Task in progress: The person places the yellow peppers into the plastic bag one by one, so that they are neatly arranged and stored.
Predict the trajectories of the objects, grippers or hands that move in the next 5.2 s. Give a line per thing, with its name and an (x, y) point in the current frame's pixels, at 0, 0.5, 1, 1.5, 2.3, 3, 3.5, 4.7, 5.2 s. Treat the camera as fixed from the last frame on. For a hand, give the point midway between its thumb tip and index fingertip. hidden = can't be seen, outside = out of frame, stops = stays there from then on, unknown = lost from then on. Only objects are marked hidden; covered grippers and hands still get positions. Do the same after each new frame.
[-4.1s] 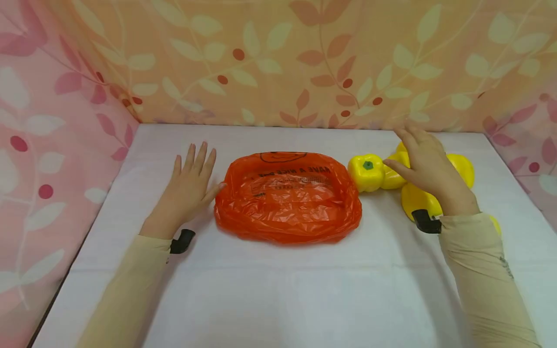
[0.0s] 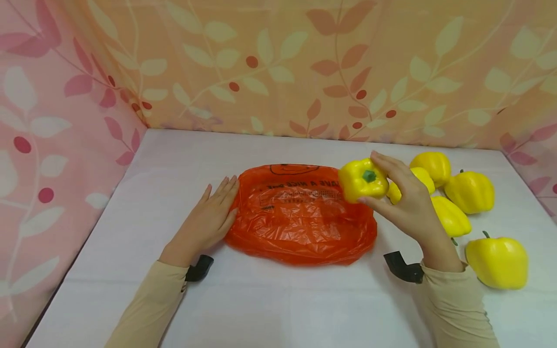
yellow bell pepper: (363, 182) (351, 187) (333, 185) (306, 177) (266, 184) (261, 187) stops
right hand: (366, 181) (353, 185) (335, 183) (306, 173) (263, 179) (258, 182) (256, 180) (263, 181) (269, 178)

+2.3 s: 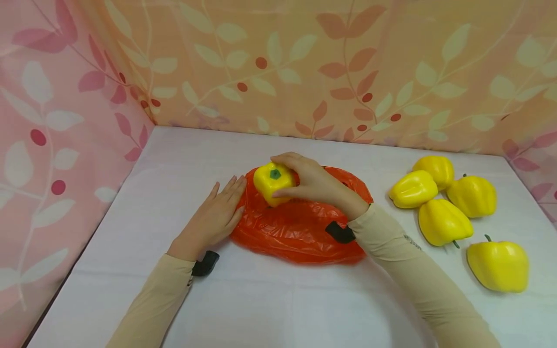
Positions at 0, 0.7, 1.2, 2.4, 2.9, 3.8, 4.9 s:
right hand: (270, 178) (265, 181) (263, 178) (269, 180) (275, 177) (351, 172) (471, 196)

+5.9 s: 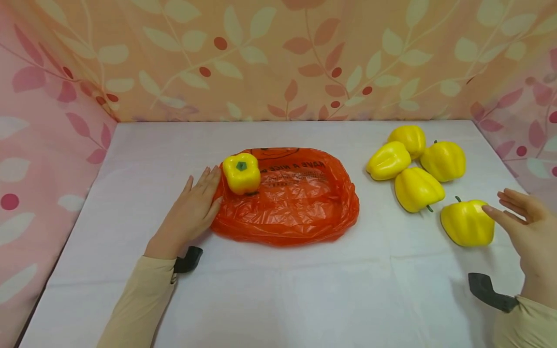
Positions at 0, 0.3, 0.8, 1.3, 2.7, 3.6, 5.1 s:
yellow bell pepper: (467, 223) (467, 223) (467, 223) (467, 220) (485, 205) (438, 192) (319, 187)
right hand: (499, 197) (499, 202) (491, 207) (481, 207) (501, 195) (448, 180) (320, 181)

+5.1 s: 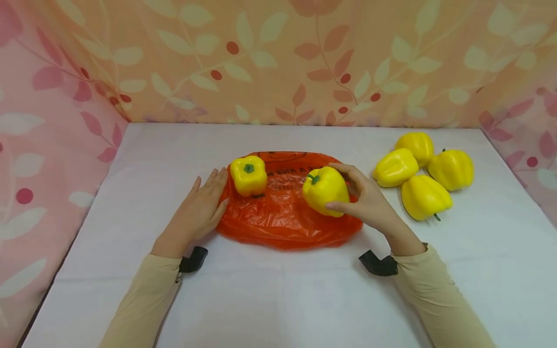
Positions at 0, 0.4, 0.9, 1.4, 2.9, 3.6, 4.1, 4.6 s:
yellow bell pepper: (326, 190) (313, 197) (300, 200) (297, 205) (306, 197) (298, 183) (301, 177) (294, 161)
right hand: (327, 185) (312, 190) (303, 199) (298, 203) (309, 196) (302, 180) (305, 173) (300, 157)

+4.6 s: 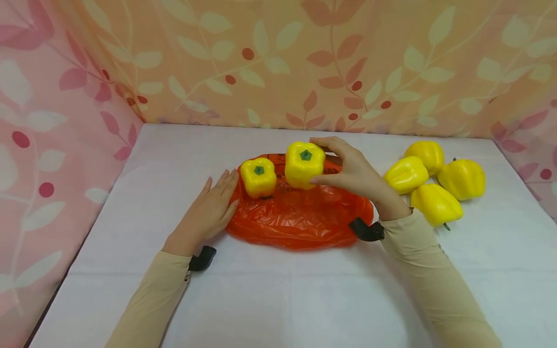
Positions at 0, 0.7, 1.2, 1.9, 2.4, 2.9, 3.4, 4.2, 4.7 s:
yellow bell pepper: (305, 164) (296, 173) (293, 175) stops
right hand: (310, 160) (299, 168) (297, 171) (297, 170) (298, 168) (297, 168) (298, 166) (320, 162) (346, 162)

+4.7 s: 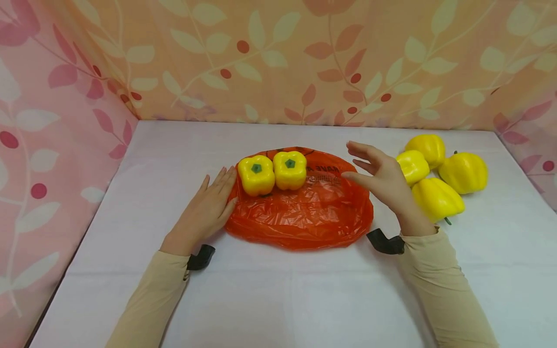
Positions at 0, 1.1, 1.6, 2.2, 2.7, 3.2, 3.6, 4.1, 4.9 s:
right hand: (345, 158) (402, 173) (424, 183) (453, 187) (462, 187) (460, 191) (457, 195) (448, 202) (451, 201)

